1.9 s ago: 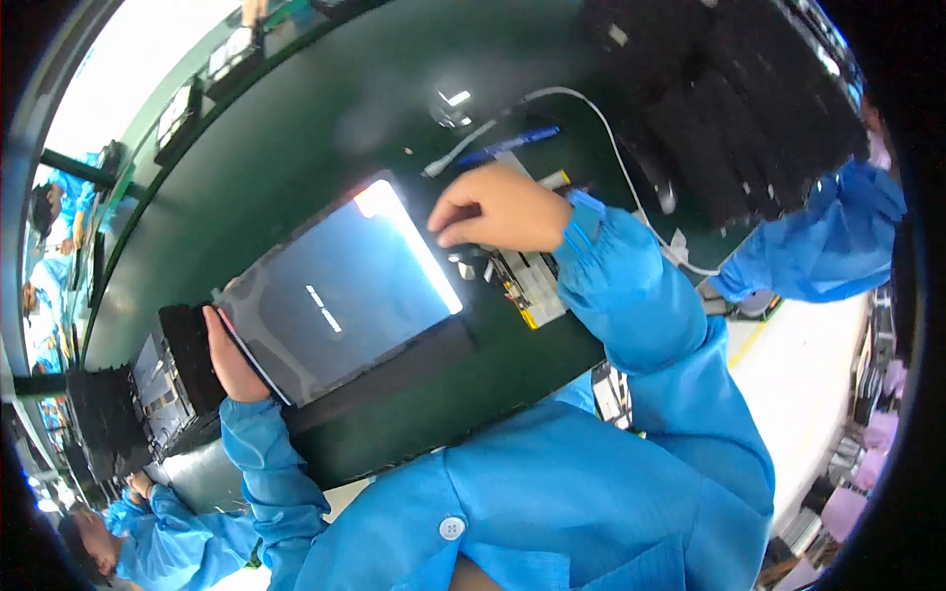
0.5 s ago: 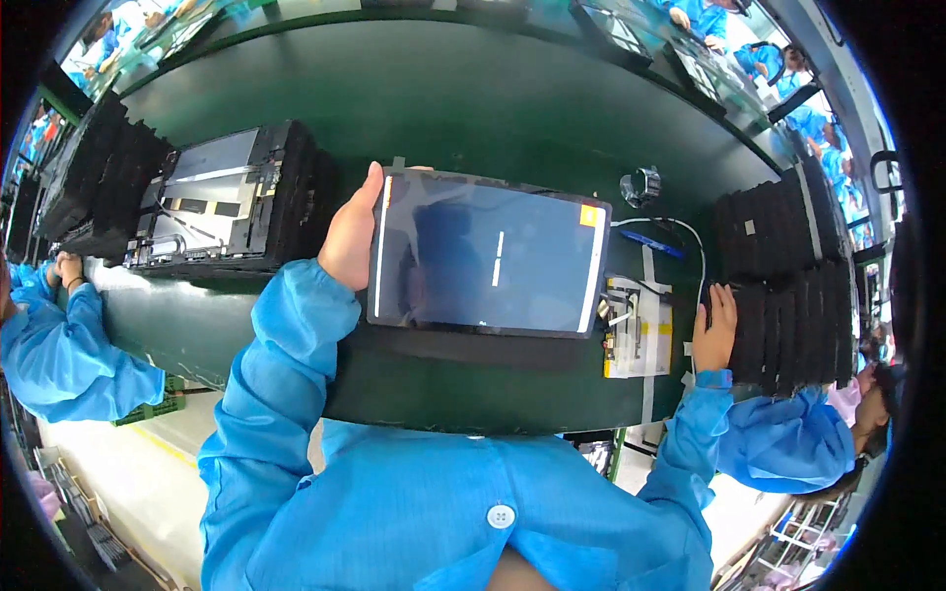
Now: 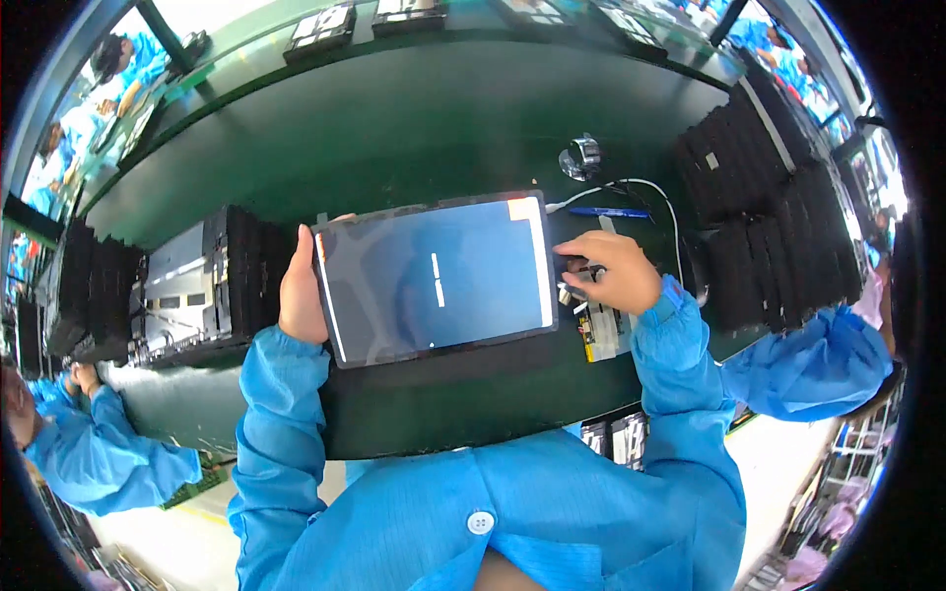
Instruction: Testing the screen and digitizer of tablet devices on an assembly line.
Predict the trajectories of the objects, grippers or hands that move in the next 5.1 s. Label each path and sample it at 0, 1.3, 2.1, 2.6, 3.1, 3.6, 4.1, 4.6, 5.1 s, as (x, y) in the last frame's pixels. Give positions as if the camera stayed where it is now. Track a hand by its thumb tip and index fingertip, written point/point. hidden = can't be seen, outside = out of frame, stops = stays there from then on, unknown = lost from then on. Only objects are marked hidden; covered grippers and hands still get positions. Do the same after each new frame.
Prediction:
tablet screen assembly: (436, 278) (412, 275) (424, 274) (436, 275) (435, 276) (441, 276) (437, 269) (436, 277) (429, 279)
thin black cable: (579, 266) hidden (609, 260) (609, 260) (598, 259) (586, 258) hidden hidden hidden
left hand: (304, 227)/(355, 217) (283, 232)/(326, 220) (292, 231)/(337, 220) (305, 225)/(350, 217) (302, 223)/(349, 214) (307, 221)/(350, 217) (309, 223)/(351, 216) (306, 222)/(353, 215) (294, 232)/(341, 220)
right hand: (570, 276)/(561, 249) (554, 261)/(550, 262) (674, 241)/(675, 223) (690, 256)/(692, 232) (576, 328)/(559, 301) (559, 270)/(565, 252) (534, 338)/(535, 330) (576, 211)/(568, 196) (584, 217)/(581, 208)

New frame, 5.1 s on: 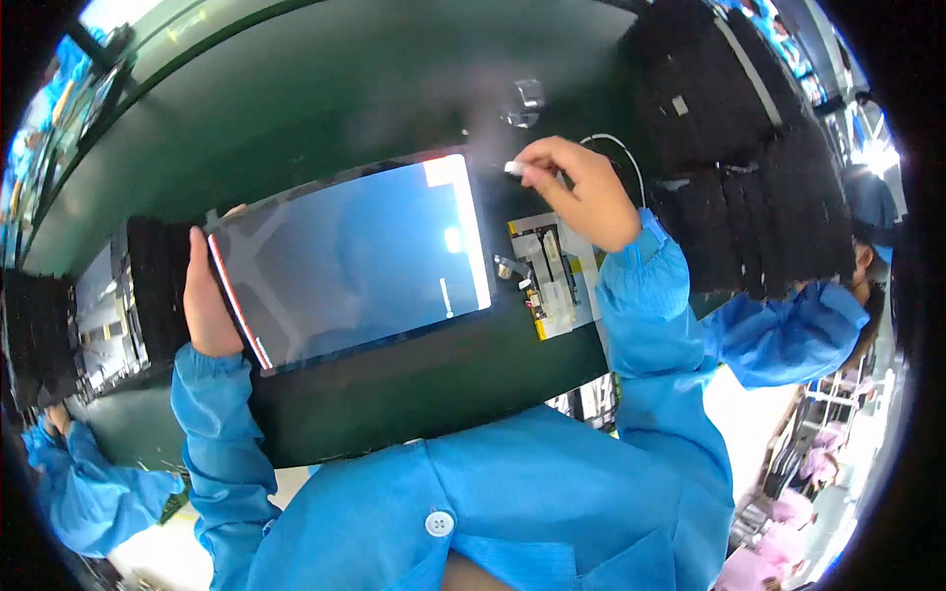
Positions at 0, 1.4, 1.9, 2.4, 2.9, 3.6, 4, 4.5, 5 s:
tablet screen assembly: (352, 259) (335, 260) (348, 261) (352, 261) (347, 255) (349, 253) (349, 250) (353, 250) (331, 262)
left hand: (200, 231)/(247, 208) (183, 236)/(228, 211) (193, 232)/(241, 207) (196, 229)/(246, 206) (196, 228)/(243, 204) (200, 225)/(245, 202) (203, 220)/(250, 198) (203, 220)/(249, 200) (213, 257)/(211, 212)
right hand: (527, 171)/(524, 161) (489, 233)/(486, 228) (490, 244)/(487, 217) (495, 245)/(488, 216) (477, 265)/(501, 133) (565, 210)/(565, 202) (563, 215)/(563, 207) (535, 273)/(551, 263) (532, 251)/(539, 233)

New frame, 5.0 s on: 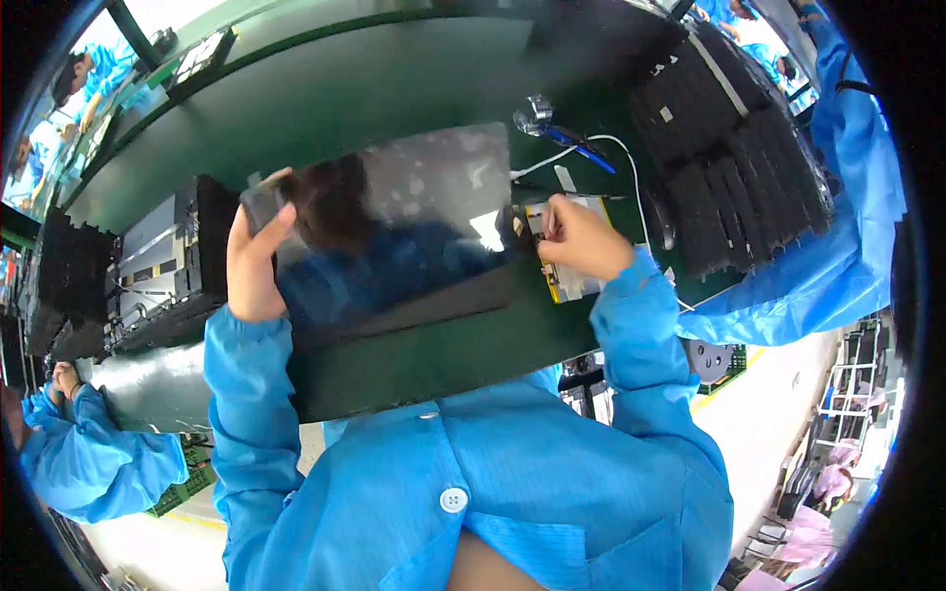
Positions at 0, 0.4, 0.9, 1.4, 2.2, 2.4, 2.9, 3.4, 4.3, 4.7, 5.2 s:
tablet screen assembly: (384, 225) (437, 299) (390, 254) (385, 257) (389, 216) (384, 209) (357, 120) (322, 84) (274, 101) stops
blue pen: (579, 148) (578, 151) (602, 163) (545, 179) (530, 190) (521, 181) (621, 191) (582, 181) stops
stack of screens with black foam: (599, 47) (599, 47) (599, 47) (599, 47) (599, 47) (599, 47) (599, 47) (599, 47) (599, 47) (479, 5) outside
left hand: (287, 206)/(285, 176) (365, 403)/(385, 407) (312, 318)/(334, 293) (431, 335)/(424, 283) (412, 279)/(412, 234) (408, 271)/(407, 226) (379, 152)/(381, 135) (329, 102)/(328, 73) (422, 68)/(426, 78) (401, 49)/(422, 55) (395, 38)/(412, 37)
right hand: (546, 239)/(552, 225) (588, 168)/(591, 153) (602, 156)/(578, 150) (566, 149)/(521, 166) (472, 196)/(489, 202) (465, 190)/(485, 196) (624, 183)/(620, 167) (492, 95)/(492, 81) (607, 58)/(597, 60) (569, 76)/(551, 55) (576, 21)/(560, 21)

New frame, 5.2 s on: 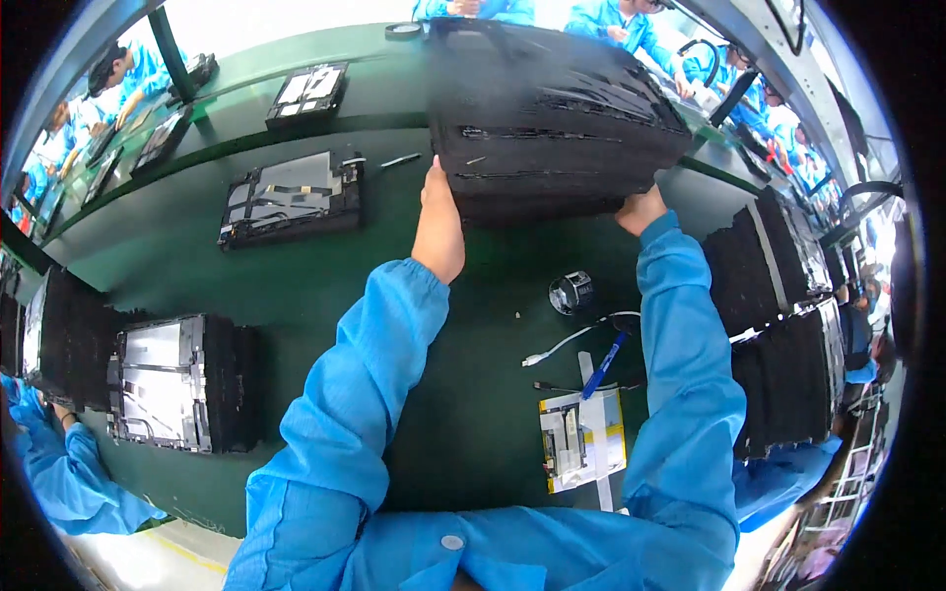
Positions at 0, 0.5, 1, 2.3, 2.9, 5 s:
tablet screen assembly: hidden hidden hidden (29, 270) (447, 426) (446, 433)
stack of screens with black foam: (554, 126) (418, 160) (125, 353) (114, 329) stops
left hand: (430, 169)/(449, 162) (260, 237)/(305, 205) (57, 399)/(70, 376) unknown
right hand: (628, 159)/(611, 154) (579, 180)/(539, 170) (221, 300)/(210, 287) (14, 339)/(20, 250) (573, 489)/(577, 388) (616, 455)/(601, 429)

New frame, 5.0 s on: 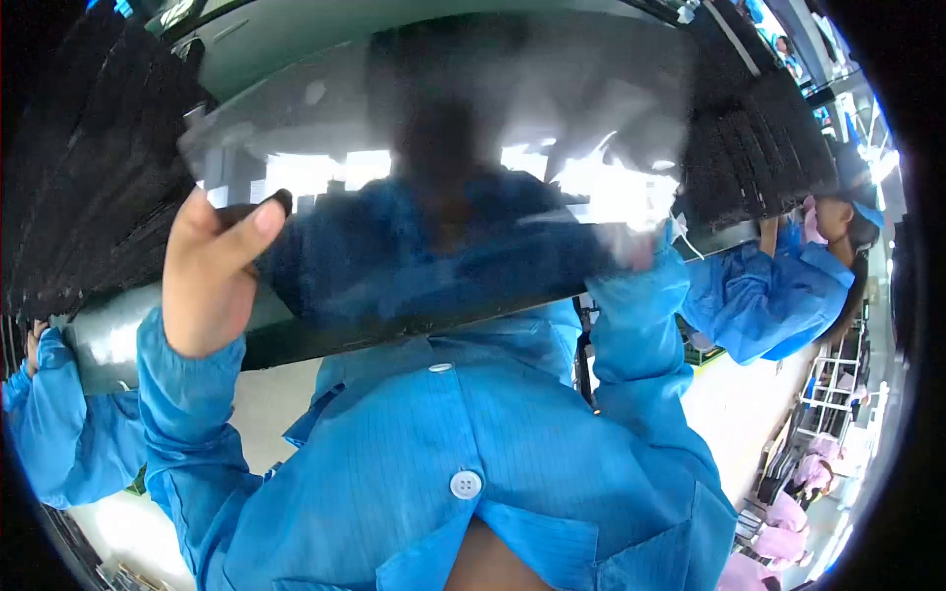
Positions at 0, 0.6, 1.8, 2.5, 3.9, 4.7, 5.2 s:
tablet screen assembly: (443, 170) (414, 208) (355, 179) (355, 179) (355, 179) (355, 179) (389, 194)
left hand: (270, 231)/(270, 183) (304, 193)/(270, 206) (561, 188)/(559, 165) (530, 188)/(532, 176) (547, 184)/(538, 185) (533, 168)/(527, 150) (299, 267)/(258, 225)
right hand: (629, 132)/(605, 113) (599, 145)/(601, 140) (573, 170)/(564, 163) (565, 168)/(565, 165) (575, 185)/(581, 166) (562, 166)/(573, 150) (566, 171)/(588, 165)

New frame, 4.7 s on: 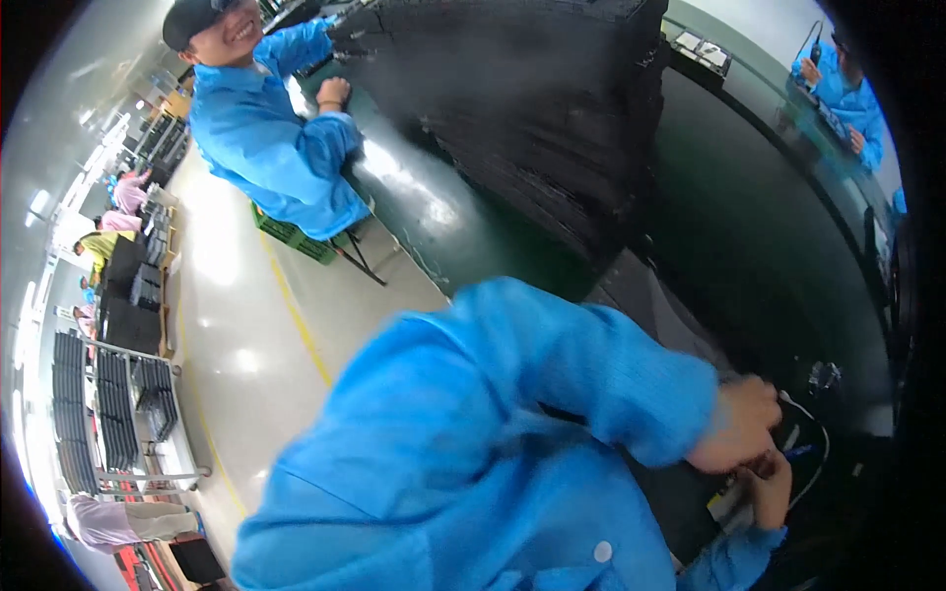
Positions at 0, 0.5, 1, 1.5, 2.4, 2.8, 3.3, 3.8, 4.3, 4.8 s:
tablet screen assembly: (650, 310) (665, 363) (665, 366) (683, 381) (682, 379) (672, 375) (681, 389) (703, 389) (716, 401) (716, 401)
left hand: (736, 464)/(746, 449) (592, 344)/(608, 292) (611, 323)/(629, 278) (635, 365)/(659, 315) (706, 425)/(745, 404) (720, 429)/(752, 406) (725, 435)/(755, 408) (728, 458)/(738, 451) (727, 450)/(738, 445) (726, 449)/(737, 443)
right hand: (742, 473)/(758, 472) (741, 482)/(751, 494) (749, 426)/(753, 439) (753, 429)/(756, 451) (741, 465)/(749, 447) (748, 460)/(750, 450) (747, 453)/(744, 451) (754, 453)/(753, 455) stops

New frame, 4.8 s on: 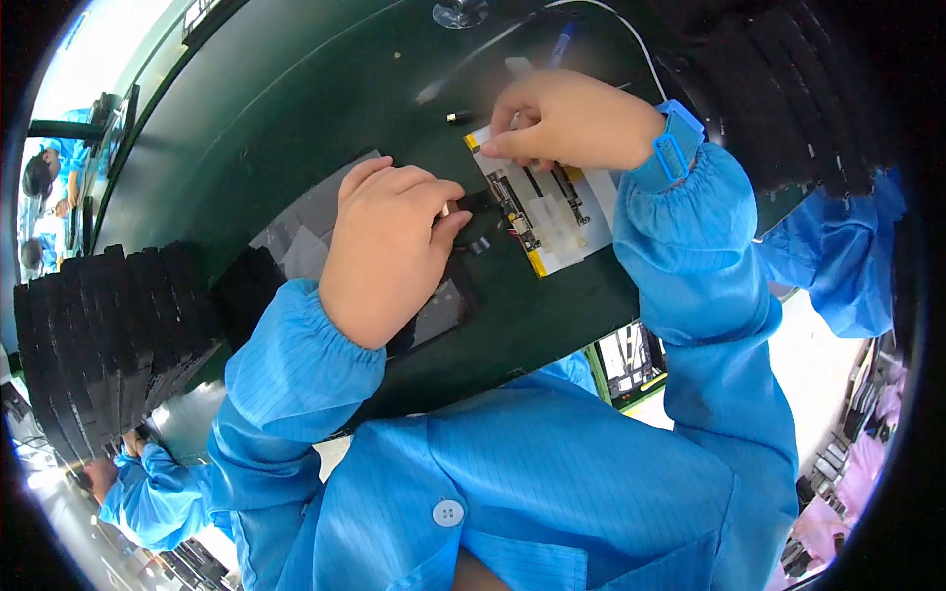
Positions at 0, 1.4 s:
left hand: (455, 215)/(453, 194) (481, 207)/(482, 188)
right hand: (487, 152)/(506, 146) (514, 175)/(512, 143)

